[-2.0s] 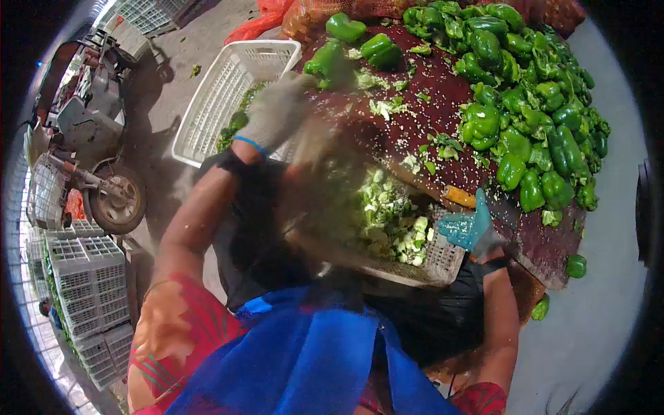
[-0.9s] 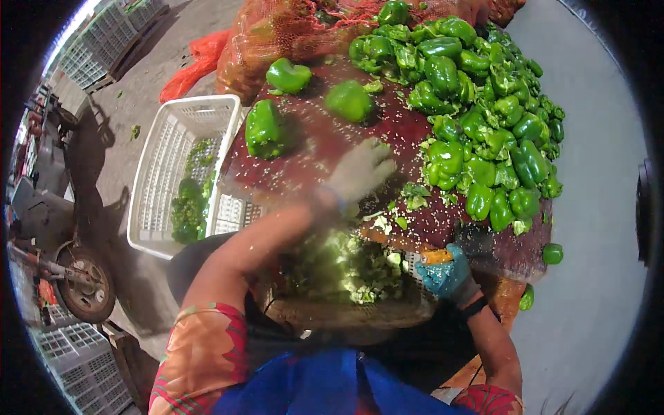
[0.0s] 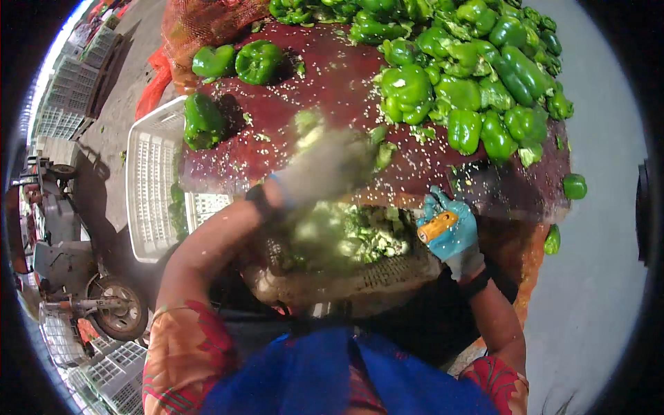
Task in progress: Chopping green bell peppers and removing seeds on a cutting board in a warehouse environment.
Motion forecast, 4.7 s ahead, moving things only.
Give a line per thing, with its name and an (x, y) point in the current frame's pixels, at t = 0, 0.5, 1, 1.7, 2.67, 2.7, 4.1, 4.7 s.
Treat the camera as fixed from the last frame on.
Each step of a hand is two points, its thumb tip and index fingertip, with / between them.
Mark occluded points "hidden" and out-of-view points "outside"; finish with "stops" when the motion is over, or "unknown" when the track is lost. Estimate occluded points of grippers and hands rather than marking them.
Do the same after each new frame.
cleaver with orange handle: (475, 192) (498, 211) (524, 134) (543, 139) (536, 135) (536, 135) (533, 124) (523, 123)
large lobed green bell pepper: (406, 93) (406, 93) (415, 115) (301, 78) stops
broken green bell pepper: hidden hidden hidden hidden (416, 94) (415, 94) (419, 99) (413, 115)
bunch of pepper scraps and seeds: (378, 151) (390, 175) stops
left hand: (356, 176)/(377, 147) (394, 160)/(406, 138) (410, 126)/(417, 95) (427, 118)/(429, 86) (373, 102)/(385, 91) (371, 103)/(385, 91) (421, 77)/(393, 82) (375, 103)/(377, 101)
right hand: (453, 200)/(436, 189) (481, 225)/(470, 221) (483, 171)/(479, 162) (501, 165)/(497, 155) (500, 158)/(498, 146) (500, 158)/(499, 146) (497, 146)/(492, 137) (495, 153)/(486, 140)

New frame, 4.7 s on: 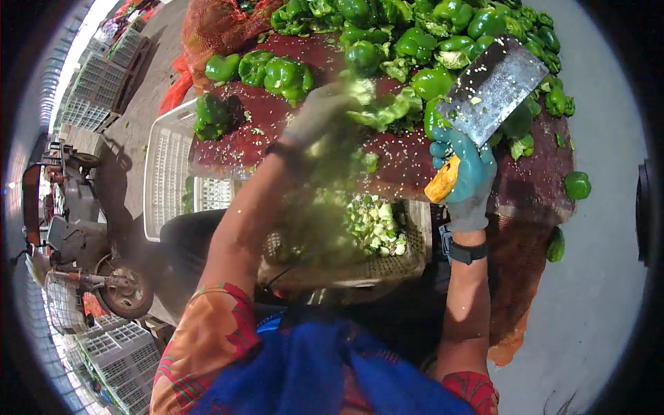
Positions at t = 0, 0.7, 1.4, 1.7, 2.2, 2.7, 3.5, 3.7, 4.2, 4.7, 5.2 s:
cleaver with orange handle: (488, 102) (497, 103) (496, 101) (498, 106) (488, 106) (492, 106) (479, 105) (457, 104) (403, 137) (311, 184) (381, 194)
broken green bell pepper: (386, 108) (333, 92) stops
torn green pepper piece: hidden hidden (399, 71) (366, 62) hidden hidden hidden hidden hidden hidden hidden
bunch of pepper scraps and seeds: (361, 162) (361, 162) (361, 162) (361, 162) (361, 162) (361, 162) (361, 162) (361, 162) (361, 162) (324, 194) hidden
left hand: (353, 99)/(357, 98) (415, 108)/(417, 95) (404, 89)/(401, 79) (367, 97)/(368, 72) (189, 136)/(188, 124) (407, 129)/(401, 111) (161, 127)/(161, 125) (196, 138)/(195, 127) (335, 134)/(330, 113) (251, 140)/(251, 130) (357, 186)/(355, 158)
right hand: (458, 133)/(453, 123) (466, 132)/(461, 122) (468, 133)/(465, 123) (470, 132)/(465, 122) (464, 129)/(461, 121) (468, 135)/(463, 126) (453, 124)/(450, 115) (447, 131)/(444, 126) (437, 169)/(445, 164) (376, 204)/(379, 189) (419, 219)/(405, 220)

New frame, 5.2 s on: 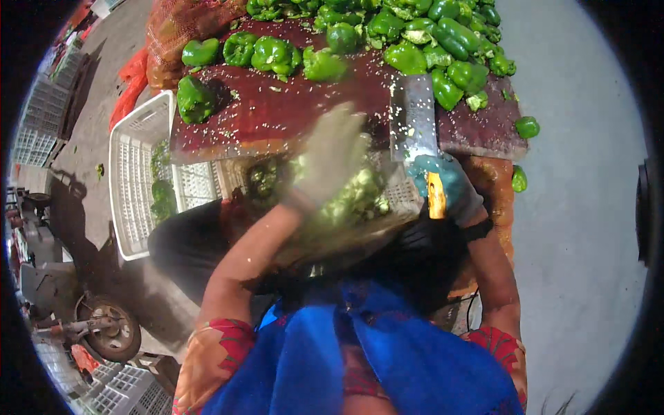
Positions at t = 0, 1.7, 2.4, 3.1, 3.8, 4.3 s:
cleaver with orange handle: (415, 127) (471, 132) (464, 135) stops
beige plastic crate of pepper cores: (327, 202) (327, 202) (322, 202) (328, 193) (313, 196) (323, 190)
left hand: (366, 138)/(360, 115) (328, 156)/(328, 136) (283, 186)/(277, 180) (252, 157)/(246, 159) (275, 175)/(267, 165) (325, 58)/(306, 57)
right hand: (426, 156)/(413, 160) (441, 121)/(436, 125) (352, 239)/(349, 219) (358, 238)/(354, 231) (340, 231)/(334, 222) (360, 142)/(344, 149)

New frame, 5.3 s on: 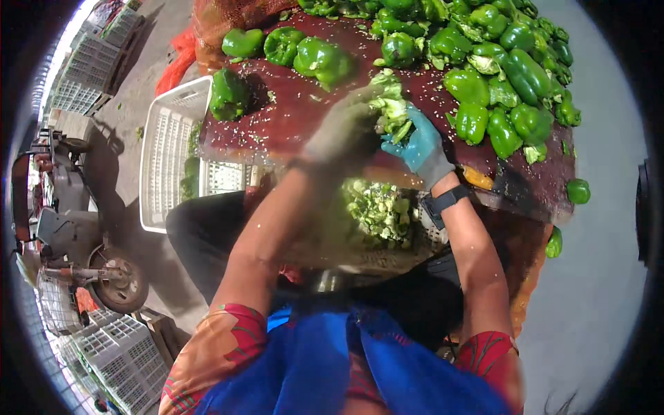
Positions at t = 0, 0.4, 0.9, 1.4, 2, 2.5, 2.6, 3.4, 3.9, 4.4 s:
broken green bell pepper: (390, 106) (387, 97) (392, 94) (388, 98) (404, 104) (390, 87) (390, 86) (394, 98) (393, 85) (398, 88)
pale pepper core: hidden hidden hidden hidden hidden hidden hidden (390, 136) (344, 93) (344, 93)
left hand: (385, 107)/(398, 90) (353, 101)/(365, 98) (368, 112)/(381, 84) (390, 87)/(397, 89) (406, 98)/(416, 97) (388, 103)/(395, 78) (390, 108)/(396, 78) (383, 106)/(394, 105) (405, 111)/(395, 97) (382, 83)/(386, 66)
right hand: (411, 110)/(396, 105) (411, 111)/(408, 91) (412, 105)/(408, 92) (395, 99)/(409, 74) (416, 81)/(407, 80) (428, 81)/(427, 75) (428, 81)/(426, 74) (416, 93)/(398, 89) (430, 94)/(413, 81) (454, 72)/(432, 67)

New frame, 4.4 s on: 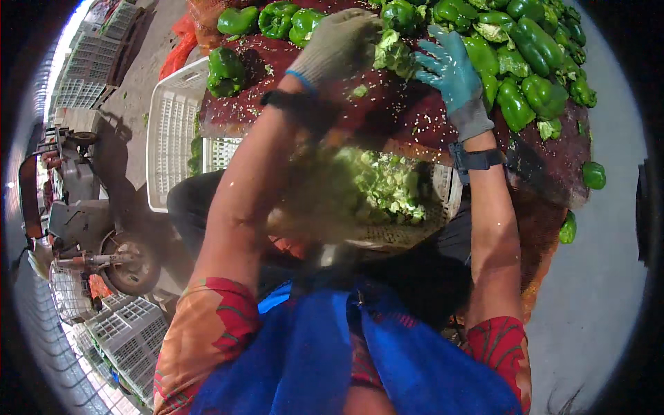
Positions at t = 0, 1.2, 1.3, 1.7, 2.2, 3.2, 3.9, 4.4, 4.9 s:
broken green bell pepper: (394, 54) (404, 61) (408, 55) (433, 63) (419, 49) (381, 65) (193, 22) hidden hidden
left hand: (376, 49)/(380, 33) (387, 55)/(378, 56) (388, 44)/(383, 43) (404, 56)/(403, 36) (400, 44)/(401, 46) (371, 81)/(373, 74) (202, 45)/(217, 52) (199, 97)/(206, 94) (376, 47)/(368, 34)
right hand: (453, 36)/(430, 33) (443, 55)/(436, 57) (443, 55)/(439, 58) (459, 42)/(436, 33) (441, 48)/(424, 44) (399, 77)/(382, 48) (361, 59)/(350, 46) (341, 169)/(350, 175) (355, 167)/(357, 164)

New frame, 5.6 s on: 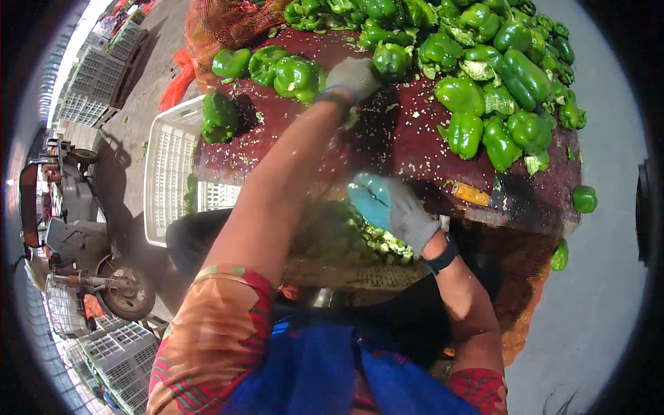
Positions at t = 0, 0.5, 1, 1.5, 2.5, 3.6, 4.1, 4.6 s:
cleaver with orange handle: (510, 199) (510, 199) (510, 199) (510, 199) (510, 199) (512, 205) (388, 121) (388, 118)
large lobed green bell pepper: (299, 79) (299, 79) (299, 79) (310, 85) (350, 102) (344, 115) (349, 111) (358, 102)
pale pepper core: (328, 114) (328, 114) (353, 132) hidden hidden hidden hidden hidden
left hand: (377, 81)/(370, 72) (178, 119)/(177, 110) (359, 132)/(356, 114) (305, 91)/(317, 57) (348, 123)/(329, 89) (363, 146)/(338, 115) (353, 133)/(338, 121) (362, 122)/(349, 90)
right hand: (356, 198)/(354, 187) (368, 176)/(363, 165) (417, 120)/(407, 111) (408, 123)/(408, 110) (526, 213)/(512, 197) (477, 220)/(470, 220) (381, 133)/(394, 136) (399, 138)/(398, 137)

